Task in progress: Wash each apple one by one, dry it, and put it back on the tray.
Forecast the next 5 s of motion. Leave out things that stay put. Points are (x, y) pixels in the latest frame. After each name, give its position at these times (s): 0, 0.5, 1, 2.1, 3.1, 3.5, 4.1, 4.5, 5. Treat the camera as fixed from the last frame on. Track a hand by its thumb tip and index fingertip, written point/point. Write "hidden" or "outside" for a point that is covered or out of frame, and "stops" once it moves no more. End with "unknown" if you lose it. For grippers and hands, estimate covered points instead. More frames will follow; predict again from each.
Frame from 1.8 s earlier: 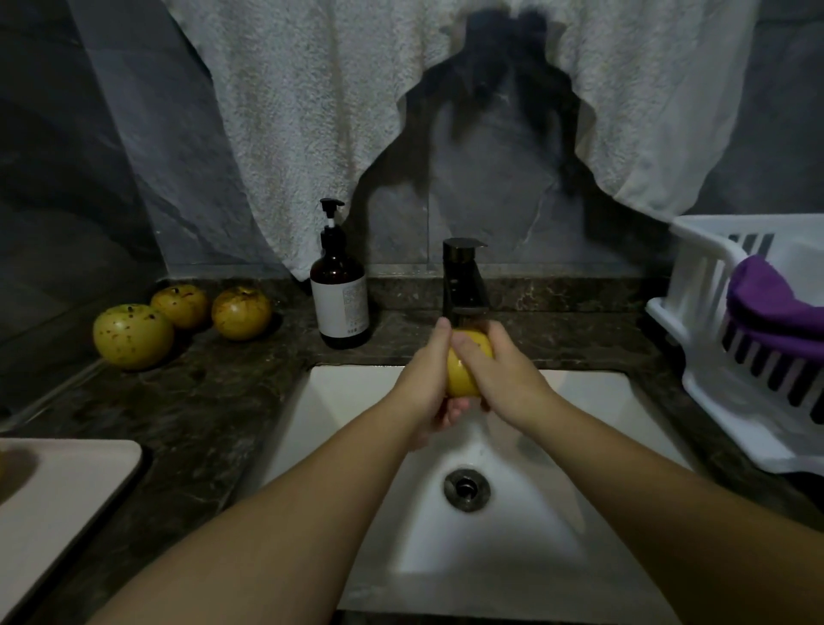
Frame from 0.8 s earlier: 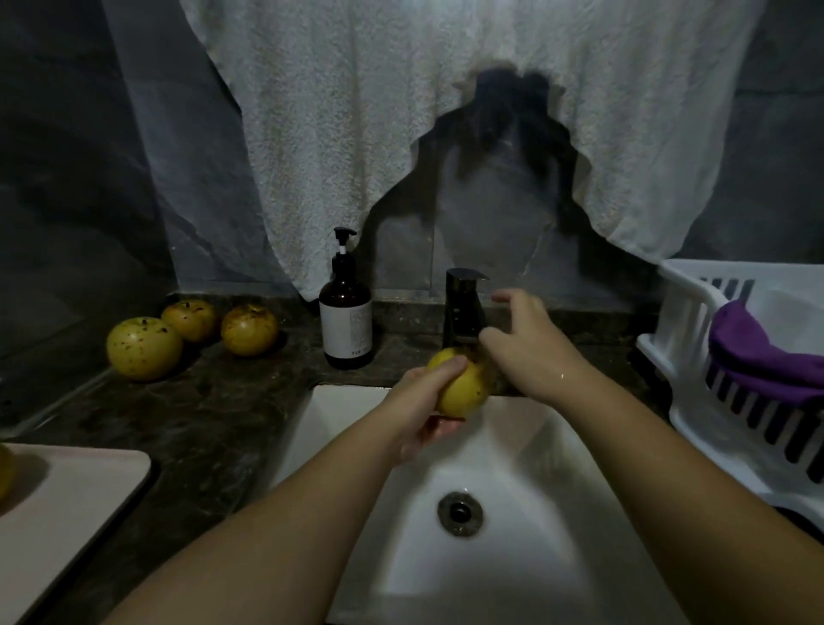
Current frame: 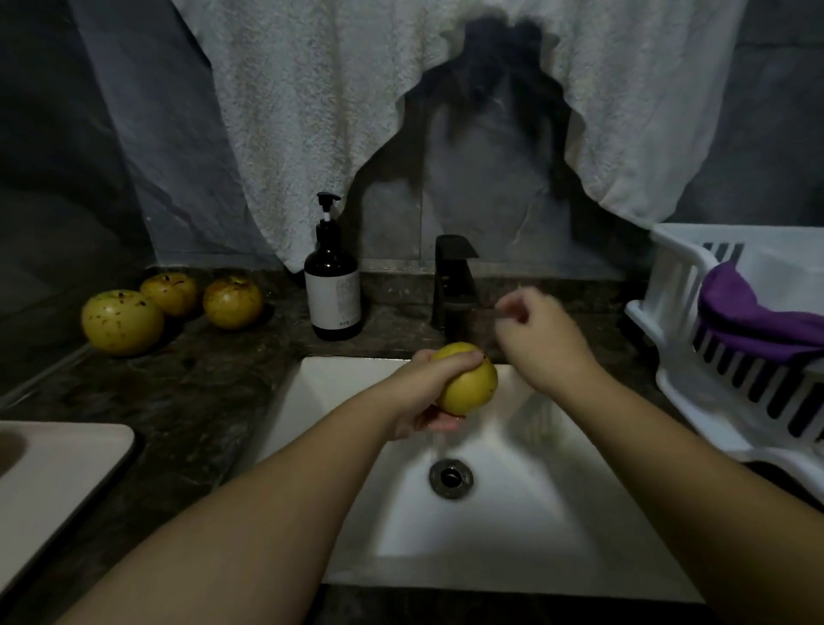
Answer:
yellow apple: (463, 378) (496, 369) (502, 363) (483, 411) (555, 305) (503, 310) (463, 347) (471, 362) (473, 367)
purple cloth with black trim: (753, 318) (753, 318) (753, 318) (753, 318) (735, 197) (571, 293) (492, 359) (496, 371) (471, 380)
left hand: (481, 354)/(458, 359) (460, 334)/(469, 382) (455, 331)/(468, 374) (512, 444)/(483, 374) (564, 279)/(534, 287) (495, 274)/(511, 298) (448, 307)/(499, 333) (473, 320)/(502, 338) (476, 321)/(507, 352)
right hand: (491, 319)/(492, 299) (470, 397)/(496, 336) (474, 384)/(508, 325) (597, 487)/(568, 454) (761, 199)/(762, 187) (592, 210)/(561, 238) (496, 337)/(493, 296) (497, 321)/(483, 311) (482, 335)/(474, 323)

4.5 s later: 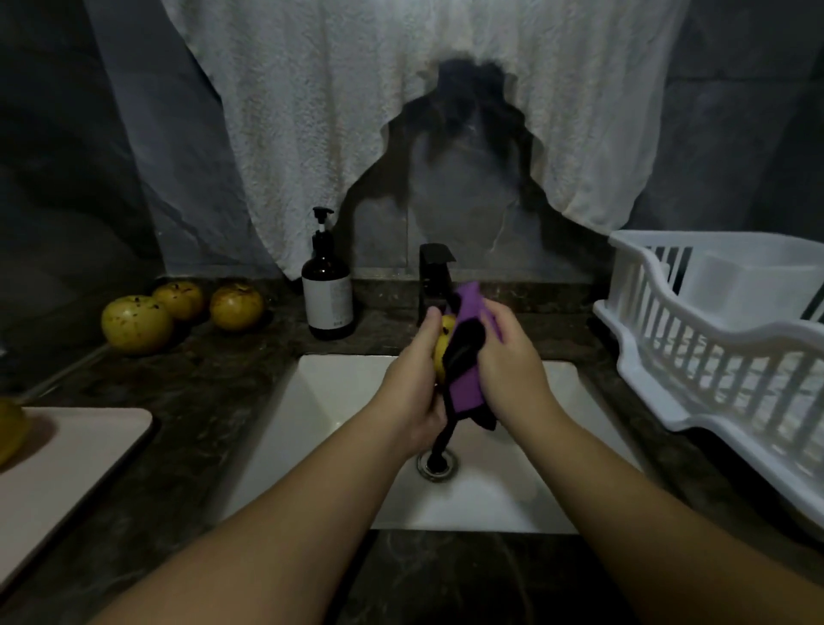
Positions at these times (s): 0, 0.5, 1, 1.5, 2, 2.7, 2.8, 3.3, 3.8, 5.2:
yellow apple: (448, 348) (449, 352) (451, 356) (452, 361) (449, 362) (445, 365) (444, 365) (455, 370) hidden (470, 343)
purple cloth with black trim: (467, 353) (445, 360) (463, 361) (472, 356) (453, 352) (450, 356) (462, 357) (478, 363) (446, 363) (504, 357)
left hand: (447, 310)/(475, 328) (449, 310)/(479, 338) (465, 318)/(487, 332) (462, 310)/(486, 331) (452, 307)/(483, 327) (466, 312)/(492, 337) (462, 313)/(494, 335) (468, 321)/(487, 338) (452, 313)/(486, 339) (479, 327)/(492, 342)
right hand: (466, 309)/(456, 302) (453, 320)/(448, 312) (472, 313)/(462, 305) (489, 303)/(473, 302) (459, 317)/(460, 291) (463, 315)/(458, 300) (478, 306)/(463, 306) (487, 313)/(466, 322) (458, 318)/(449, 309) (510, 310)/(481, 325)

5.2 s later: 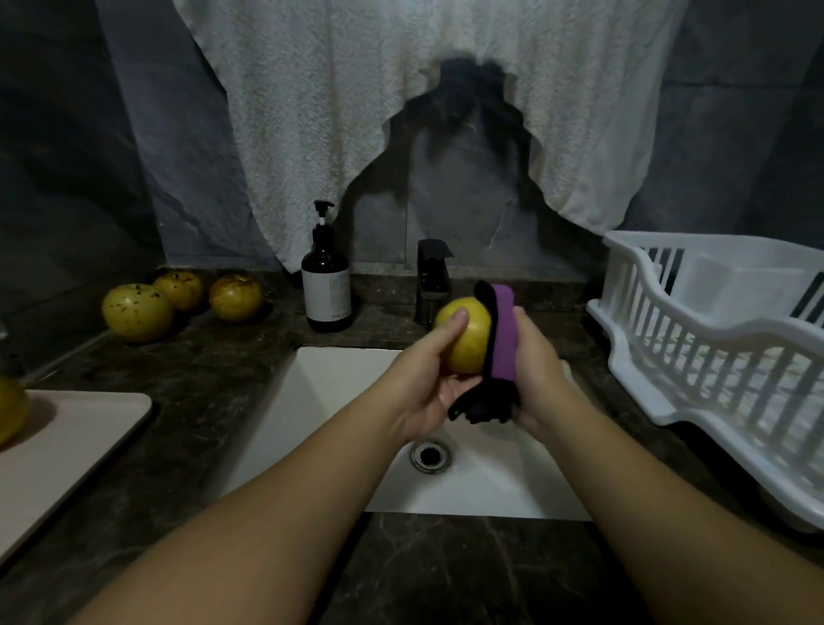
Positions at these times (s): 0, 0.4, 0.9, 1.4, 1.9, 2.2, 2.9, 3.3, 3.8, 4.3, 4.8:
yellow apple: (465, 336) (458, 354) (466, 362) (470, 352) (459, 350) (466, 332) (486, 318) (572, 272) (574, 296) (503, 287) (303, 282)
purple cloth with black trim: (497, 350) (485, 351) (491, 344) (492, 335) (482, 337) (495, 332) (525, 362) (709, 187) (703, 312) (689, 331) (689, 331)
left hand: (474, 321)/(487, 336) (476, 331)/(489, 346) (474, 323)/(501, 346) (470, 319)/(497, 343) (477, 317)/(498, 327) (459, 297)/(492, 326) (520, 329)/(472, 279) (611, 290)/(556, 237) (608, 320)/(554, 256) (525, 333)/(492, 239) (295, 276)/(288, 248)
right hand: (504, 306)/(476, 320) (503, 303)/(481, 323) (500, 297)/(483, 304) (503, 291)/(486, 299) (490, 296)/(473, 297) (503, 291)/(487, 291) (507, 289)/(498, 310) (686, 140)/(667, 163) (616, 277)/(636, 290) (582, 257)/(571, 263) (286, 281)/(319, 265)

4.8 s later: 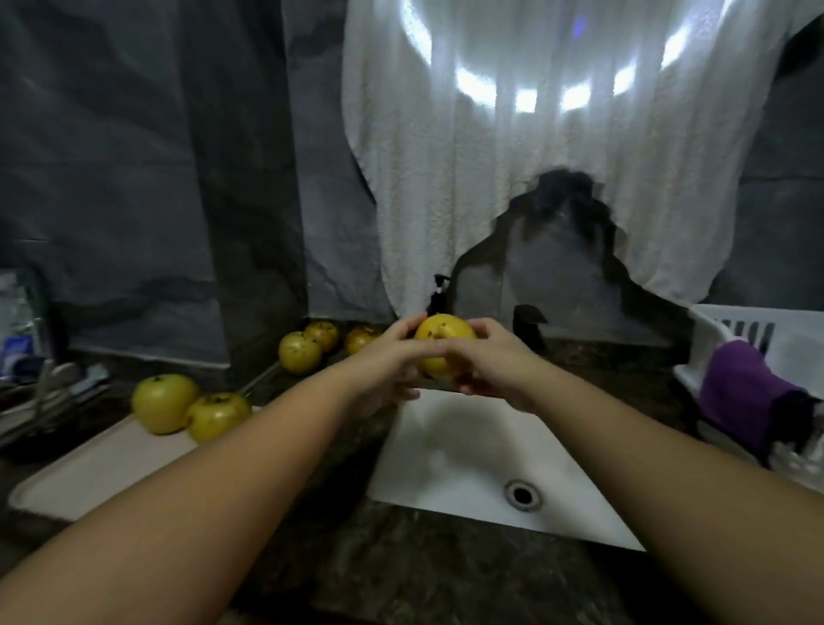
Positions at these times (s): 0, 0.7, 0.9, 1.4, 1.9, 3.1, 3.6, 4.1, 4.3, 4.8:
yellow apple: (445, 345) (276, 397) (219, 412) (280, 421) (282, 418) (273, 425) stops
yellow apple: (300, 352) (300, 352) (300, 352) (300, 352) (300, 352) (300, 352) (302, 352) (399, 347) (453, 378) (515, 398)
left hand: (454, 346)/(433, 319) (265, 410)/(258, 376) (205, 420)/(190, 399) (251, 457)/(238, 429) (240, 454)/(232, 425) (286, 302)/(294, 326) (309, 337)/(296, 340) (419, 341)/(404, 345) (470, 369)/(453, 372) (524, 390)/(508, 388)
right hand: (436, 345)/(452, 331) (271, 424)/(288, 360) (211, 441)/(233, 374) (261, 451)/(288, 384) (263, 436)/(296, 380) (310, 362)/(330, 335) (295, 364)/(313, 352) (391, 369)/(408, 325) (468, 376)/(471, 329) (536, 333)/(538, 324)

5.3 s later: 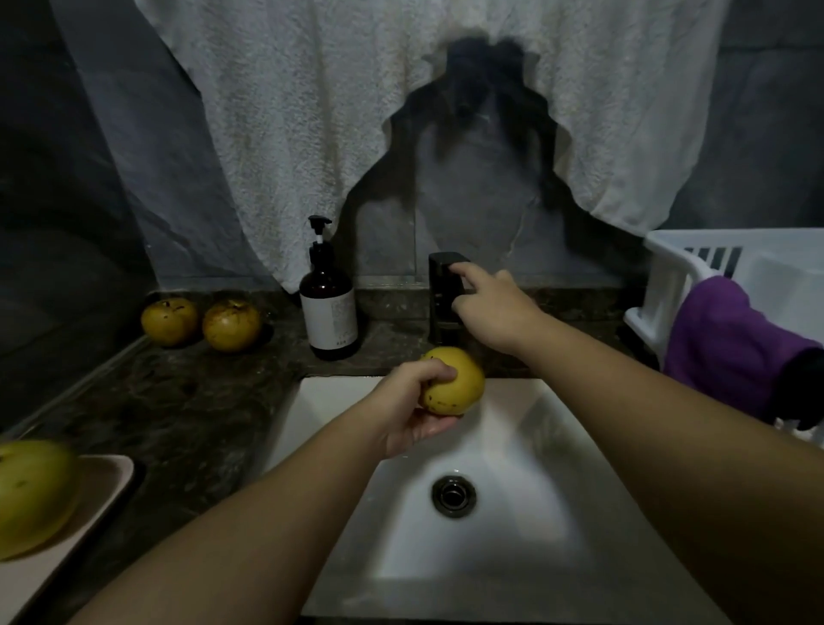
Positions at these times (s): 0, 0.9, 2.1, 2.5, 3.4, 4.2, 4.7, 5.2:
left hand: (457, 372)/(447, 373) (437, 340)/(450, 366) (440, 343)/(453, 372) (446, 342)/(447, 364) (451, 345)/(452, 365) (447, 338)/(450, 370) (452, 343)/(445, 371) (455, 346)/(450, 360)
right hand: (455, 295)/(452, 257) (447, 345)/(455, 350) (460, 340)/(462, 360) (459, 345)/(461, 374) (464, 342)/(460, 367) (462, 342)/(462, 355) (461, 340)/(457, 362) (466, 344)/(458, 376)

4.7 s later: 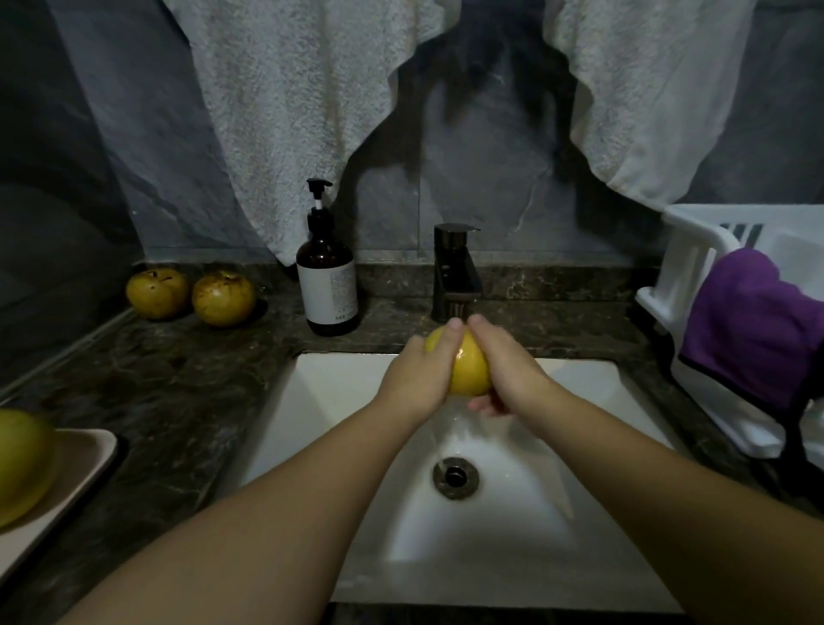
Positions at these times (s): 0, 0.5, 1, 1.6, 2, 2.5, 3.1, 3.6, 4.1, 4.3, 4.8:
yellow apple: (461, 361) (467, 363) (464, 356) (461, 357) (452, 354) (448, 353) (442, 354) (453, 358) (453, 360) (441, 350) (455, 372)
left hand: (460, 317)/(450, 349) (463, 321)/(455, 337) (461, 313)/(453, 329) (449, 312)/(458, 347) (455, 314)/(446, 332) (452, 313)/(441, 326) (448, 312)/(436, 333) (439, 310)/(444, 344) (434, 309)/(444, 347) (444, 315)/(430, 330) (462, 327)/(469, 365)
right hand: (469, 315)/(463, 340) (474, 319)/(464, 354) (476, 316)/(465, 353) (473, 312)/(466, 328) (469, 310)/(452, 342) (466, 309)/(451, 340) (451, 310)/(445, 334) (453, 312)/(448, 330) (446, 314)/(448, 337) (455, 306)/(451, 335) (427, 373)/(449, 321)

